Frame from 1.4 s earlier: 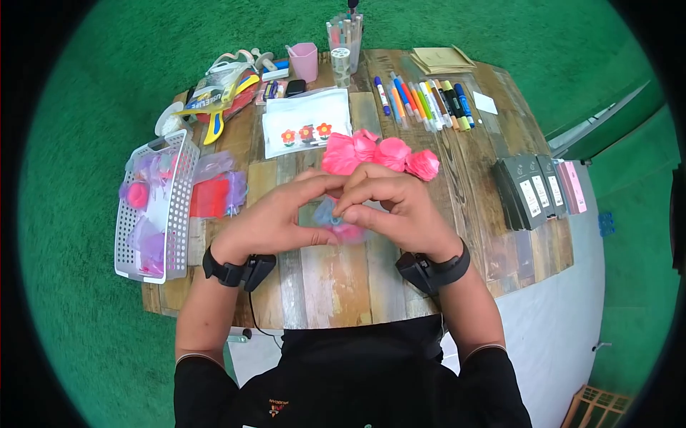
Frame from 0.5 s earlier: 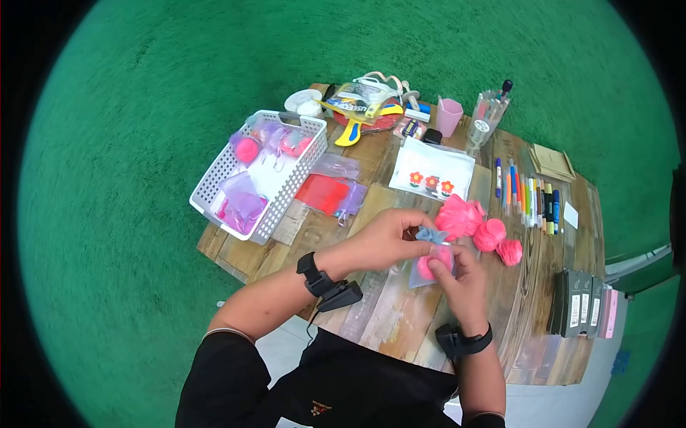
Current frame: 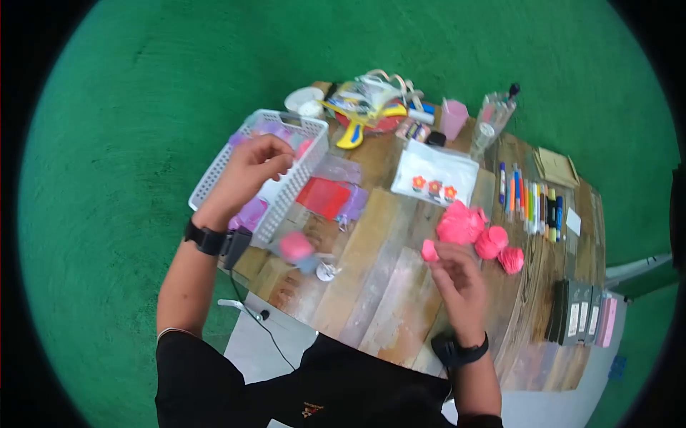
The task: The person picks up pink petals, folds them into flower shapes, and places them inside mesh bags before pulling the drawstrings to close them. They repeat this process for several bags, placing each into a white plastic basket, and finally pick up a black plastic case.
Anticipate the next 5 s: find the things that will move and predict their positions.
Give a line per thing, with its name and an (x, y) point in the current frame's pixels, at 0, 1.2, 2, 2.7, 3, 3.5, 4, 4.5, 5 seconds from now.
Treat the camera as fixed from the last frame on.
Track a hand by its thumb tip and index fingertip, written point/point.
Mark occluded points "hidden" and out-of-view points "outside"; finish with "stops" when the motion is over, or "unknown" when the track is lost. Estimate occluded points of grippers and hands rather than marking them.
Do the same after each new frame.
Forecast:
blue mesh bag filled with pink petals: (297, 250) (257, 156) (254, 155) (261, 158) stops
empty lilac mesh bag: (339, 169) (339, 169) (339, 169) (339, 169) (339, 169) (339, 169) (348, 171) (352, 171) (336, 185)
left hand: (290, 161)/(291, 160) (241, 149)/(247, 145) (241, 151)/(241, 145) (244, 141)/(244, 126) (335, 213)/(335, 191) (330, 203)/(331, 187) (338, 168)/(338, 163) (337, 160)/(339, 157) (323, 182)/(325, 179)
right hand: (435, 274)/(441, 253) (410, 290)/(408, 280) (414, 284)/(411, 276) (413, 282)/(411, 277) (412, 285)/(411, 279) stops

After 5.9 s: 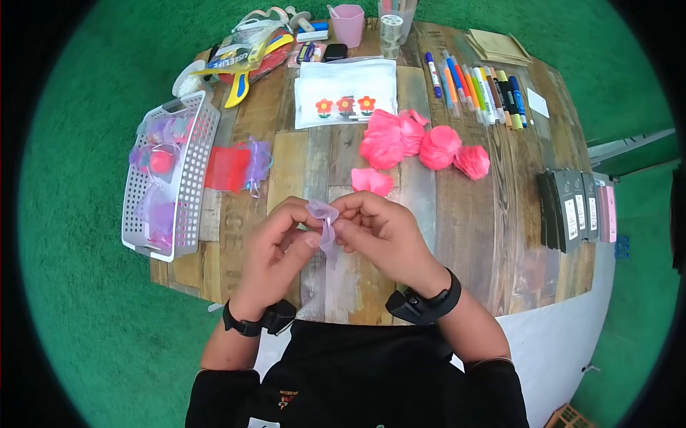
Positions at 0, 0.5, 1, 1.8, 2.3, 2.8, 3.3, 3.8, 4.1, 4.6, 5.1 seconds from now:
empty lilac mesh bag: (325, 225) (325, 218) (330, 214) (343, 208) (338, 206) (337, 205) (333, 214) (314, 239) stops
left hand: (319, 237)/(316, 230) (333, 244)/(329, 233) (320, 219)/(319, 220) (322, 218)/(314, 218) (311, 228)/(306, 226) (334, 253)/(343, 222) (328, 259)/(319, 248) (334, 254)/(333, 242) (337, 176)/(333, 165) (350, 175)/(346, 170) (357, 180)/(353, 179)
right hand: (336, 226)/(328, 212) (335, 237)/(332, 214) (342, 230)/(344, 221) (354, 216)/(360, 192) (363, 216)/(361, 196) (350, 224)/(348, 207) (367, 218)/(365, 194) (363, 235)/(365, 218) (400, 190)/(405, 182) (387, 188)/(395, 184) (380, 191)/(389, 187)

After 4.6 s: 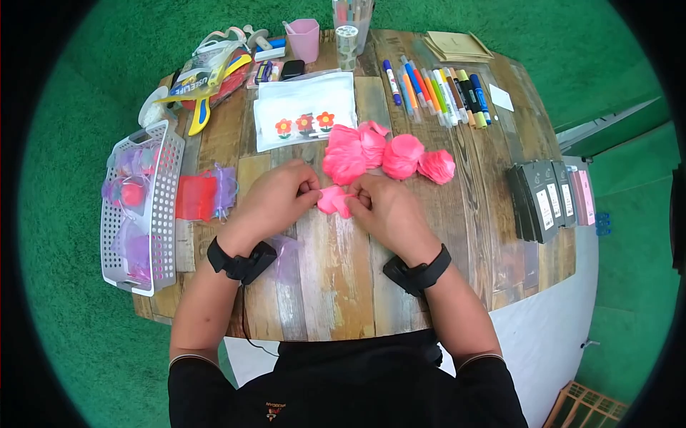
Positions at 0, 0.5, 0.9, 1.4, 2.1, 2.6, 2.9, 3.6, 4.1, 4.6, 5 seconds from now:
small bunch of pink petals: (334, 200) (337, 207) (339, 210) (344, 210) (363, 210) (367, 198) (391, 226) (391, 227) (388, 228) (396, 232) (390, 221)
thick stack of pink petals: (436, 166) (436, 166) (436, 166) (436, 166) (436, 166) (436, 166) (438, 167) (438, 164) (447, 168) (414, 199) (435, 175)
left hand: (315, 195)/(311, 189) (321, 199)/(317, 198) (327, 203)/(319, 201) (326, 204)/(317, 199) (348, 210)/(351, 180) (340, 184)/(356, 175) (369, 212)/(382, 206) (372, 215)/(385, 211) (373, 217)/(385, 214) (382, 221)/(399, 212) (375, 209)/(388, 203)
right hand: (353, 203)/(360, 198) (345, 207)/(354, 202) (345, 205)/(353, 202) (344, 204)/(351, 196) (352, 197)/(354, 194) (439, 183)/(449, 163) (441, 194)/(450, 164) (451, 176)/(452, 164) (462, 177)/(459, 166) (426, 206)/(421, 190) (448, 184)/(447, 171)

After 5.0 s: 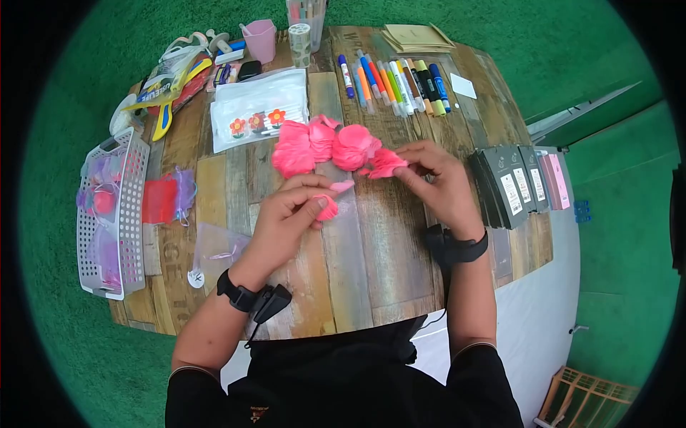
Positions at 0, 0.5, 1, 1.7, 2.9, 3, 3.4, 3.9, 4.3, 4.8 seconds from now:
thick stack of pink petals: (385, 164) (332, 238) (330, 280) (332, 266) (301, 193) (304, 197) (320, 234) (327, 244) (327, 245) (325, 230)
single pink petal: (342, 186) (335, 197) (335, 197) (335, 197) (338, 201) (343, 193) (320, 237) hidden hidden hidden
left hand: (322, 201)/(336, 194) (335, 231)/(349, 231) (342, 261)/(353, 265) (326, 247)/(352, 259) (297, 188)/(309, 174) (300, 191)/(313, 180) (326, 226)/(341, 220) (329, 241)/(345, 239) (324, 225)/(342, 228) (325, 225)/(341, 214)
right hand: (399, 172)/(397, 158) (359, 233)/(343, 224) (345, 269)/(325, 270) (353, 253)/(338, 252) (356, 211)/(354, 201) (366, 200)/(363, 192) (353, 236)/(336, 231) (356, 238)/(340, 231) (356, 239)/(342, 231) (350, 225)/(341, 215)

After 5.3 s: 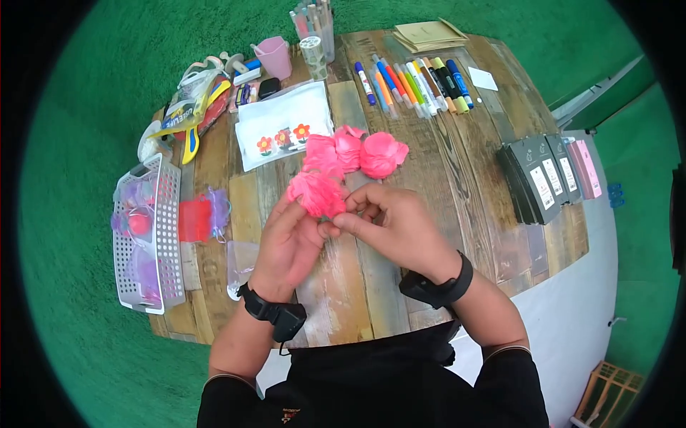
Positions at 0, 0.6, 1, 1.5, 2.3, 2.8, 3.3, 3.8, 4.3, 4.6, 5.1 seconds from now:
thick stack of pink petals: (318, 194) (311, 197) (315, 199) (321, 197) (333, 197) (322, 197) (336, 205) (339, 208) (338, 207) (340, 209) (342, 214)
left hand: (302, 197)/(319, 171) (304, 194)/(313, 173) (316, 205)/(313, 176) (316, 202)/(317, 174) (342, 218)/(332, 174) (319, 203)/(321, 175) (337, 210)/(338, 182) (353, 227)/(342, 181) (330, 213)/(338, 181) stops
right hand: (341, 223)/(350, 212) (340, 220)/(345, 213) (322, 227)/(327, 218) (331, 212)/(341, 212) (339, 204)/(353, 195) (333, 213)/(348, 199) (350, 205)/(350, 183) (348, 206)/(352, 194) (343, 210)/(345, 193) (340, 215)/(343, 196) (345, 212)/(349, 200)

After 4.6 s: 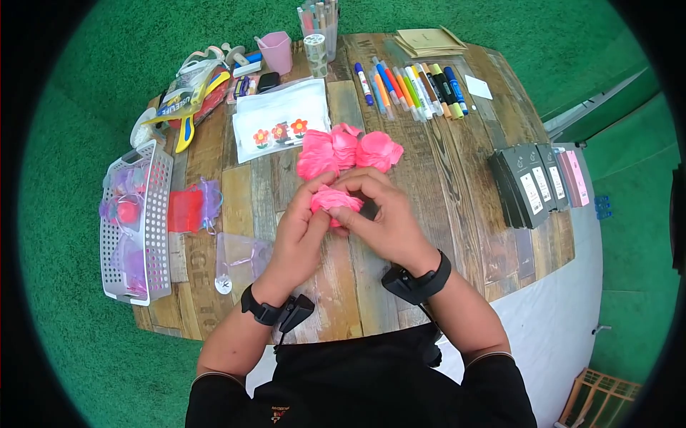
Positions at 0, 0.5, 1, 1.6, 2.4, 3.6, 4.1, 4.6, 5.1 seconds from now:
thick stack of pink petals: (336, 203) (338, 209) (341, 201) (346, 210) (346, 211) (343, 229) (349, 240) (349, 234) (344, 211)
left hand: (326, 209)/(332, 174) (329, 209)/(331, 176) (337, 203)/(338, 196) (344, 212)/(339, 209) (344, 213)/(338, 210) (344, 231)/(346, 231) (347, 223)/(358, 228) (350, 231)/(358, 226) (340, 219)/(343, 209)
right hand: (337, 209)/(339, 191) (341, 207)/(345, 195) (346, 200)/(350, 190) (397, 160)/(393, 140) (392, 155)/(387, 145) (377, 237)/(362, 229) (382, 240)/(369, 232) (382, 239)/(365, 229) (350, 227)/(351, 198)

